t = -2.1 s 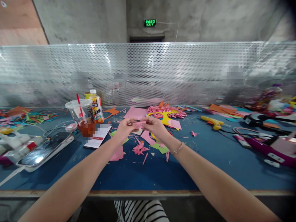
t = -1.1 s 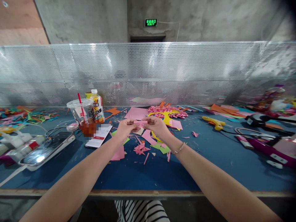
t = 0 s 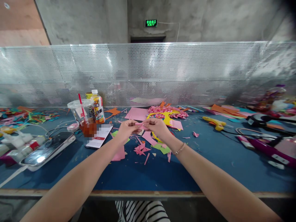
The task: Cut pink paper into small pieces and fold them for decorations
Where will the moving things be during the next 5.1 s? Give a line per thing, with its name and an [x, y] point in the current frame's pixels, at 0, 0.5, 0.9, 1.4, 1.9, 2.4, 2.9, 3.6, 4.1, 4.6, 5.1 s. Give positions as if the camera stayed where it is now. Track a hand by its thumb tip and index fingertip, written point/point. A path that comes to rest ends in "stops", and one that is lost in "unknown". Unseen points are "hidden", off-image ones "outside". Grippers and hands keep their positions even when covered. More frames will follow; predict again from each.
small folded pink paper: [140, 125] [140, 126] [141, 126] [141, 127] [137, 122] [136, 119] [139, 124] [142, 126] [141, 127] [134, 123] [132, 122]
left hand: [143, 125]/[140, 124] [142, 124]/[140, 124] [142, 124]/[140, 125] [142, 124]/[140, 126] [137, 119]/[137, 118] [137, 120]/[135, 123] [139, 122]/[138, 124] [145, 127]/[142, 130] [143, 128]/[140, 132] [137, 121]/[134, 125] [133, 119]/[130, 121]
right hand: [143, 124]/[143, 124] [142, 125]/[142, 124] [142, 125]/[141, 126] [142, 125]/[142, 125] [144, 122]/[139, 119] [141, 125]/[137, 118] [141, 125]/[142, 129] [142, 123]/[143, 125] [142, 124]/[143, 127] [159, 118]/[162, 120] [158, 132]/[162, 133]

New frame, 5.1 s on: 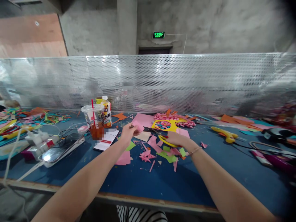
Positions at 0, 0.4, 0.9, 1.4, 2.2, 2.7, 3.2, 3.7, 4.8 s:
small folded pink paper: [138, 128] [134, 122] [135, 123] [137, 125] [137, 125] [137, 126] [136, 126] [138, 128] [147, 131]
yellow-handled scissors: [166, 139] [155, 127] [151, 130] [153, 131] [155, 133] [154, 133] [154, 133] [157, 140] [159, 145]
left hand: [140, 125]/[137, 127] [140, 125]/[135, 122] [139, 124]/[136, 123] [141, 127]/[139, 123] [140, 122]/[136, 123] [141, 122]/[138, 124] [140, 122]/[137, 124] [143, 124]/[141, 125] [145, 127]/[143, 128]
right hand: [164, 140]/[167, 141] [152, 130]/[157, 125] [148, 132]/[152, 129] [147, 131]/[153, 129] [149, 136]/[152, 135] unknown

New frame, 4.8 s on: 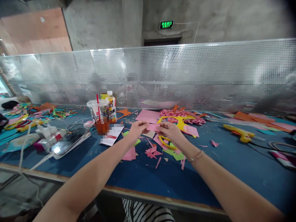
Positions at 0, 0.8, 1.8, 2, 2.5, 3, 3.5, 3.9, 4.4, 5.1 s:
small folded pink paper: [153, 128] [153, 128] [153, 130] [154, 130] [155, 131] [154, 131] [154, 130] [144, 122] [150, 124] [152, 128]
left hand: [151, 123]/[149, 124] [152, 124]/[148, 125] [156, 128]/[152, 128] [157, 128]/[152, 128] [157, 128]/[153, 129] [156, 129]/[152, 130] [149, 126]/[149, 128] [145, 121]/[144, 123] [152, 124]/[150, 126] [152, 124]/[151, 128]
right hand: [156, 127]/[158, 126] [156, 127]/[157, 127] [154, 128]/[154, 130] [155, 128]/[154, 131] [155, 129]/[155, 131] [156, 129]/[155, 132] [157, 127]/[156, 128] [159, 124]/[159, 125] [158, 128]/[152, 126] [154, 129]/[154, 131]

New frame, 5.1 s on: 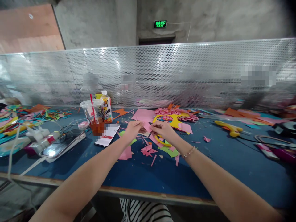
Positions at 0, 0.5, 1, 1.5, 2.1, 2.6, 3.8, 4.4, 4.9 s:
small folded pink paper: [147, 126] [147, 126] [138, 123] [142, 125] [139, 122] stops
yellow-handled scissors: [160, 139] [160, 139] [160, 137] [160, 134] [158, 123] [153, 128] stops
left hand: [147, 122]/[146, 126] [146, 123]/[144, 127] [143, 124]/[143, 122] [143, 123]/[143, 123] [140, 120]/[138, 121] stops
right hand: [149, 128]/[149, 129] [148, 128]/[149, 130] [160, 135]/[160, 133] [160, 137]/[160, 132] [154, 124]/[154, 121] [147, 130]/[147, 130] [148, 129]/[147, 129] [145, 128]/[151, 133] [147, 129]/[151, 134]

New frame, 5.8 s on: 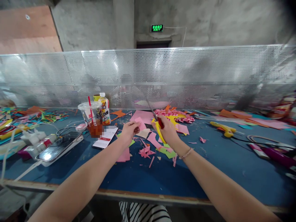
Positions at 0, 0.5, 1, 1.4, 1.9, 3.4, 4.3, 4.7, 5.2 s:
small folded pink paper: [140, 124] [140, 124] [137, 125] [144, 126] [147, 127] stops
yellow-handled scissors: [157, 123] [160, 130] [159, 134] [160, 141] stops
left hand: [142, 123]/[137, 126] [143, 123]/[139, 126] [138, 123]/[139, 122] [142, 130]/[141, 122] [147, 132]/[144, 127] [146, 130]/[145, 124] [143, 130]/[143, 126] [145, 129]/[144, 125] [146, 128]/[143, 126]
right hand: [153, 123]/[155, 120] [163, 135]/[161, 130] [160, 137]/[161, 136] [149, 128]/[147, 130] [148, 131]/[148, 133] [148, 130]/[149, 130] [151, 129]/[148, 127] [148, 128]/[145, 126] [148, 127]/[147, 126]

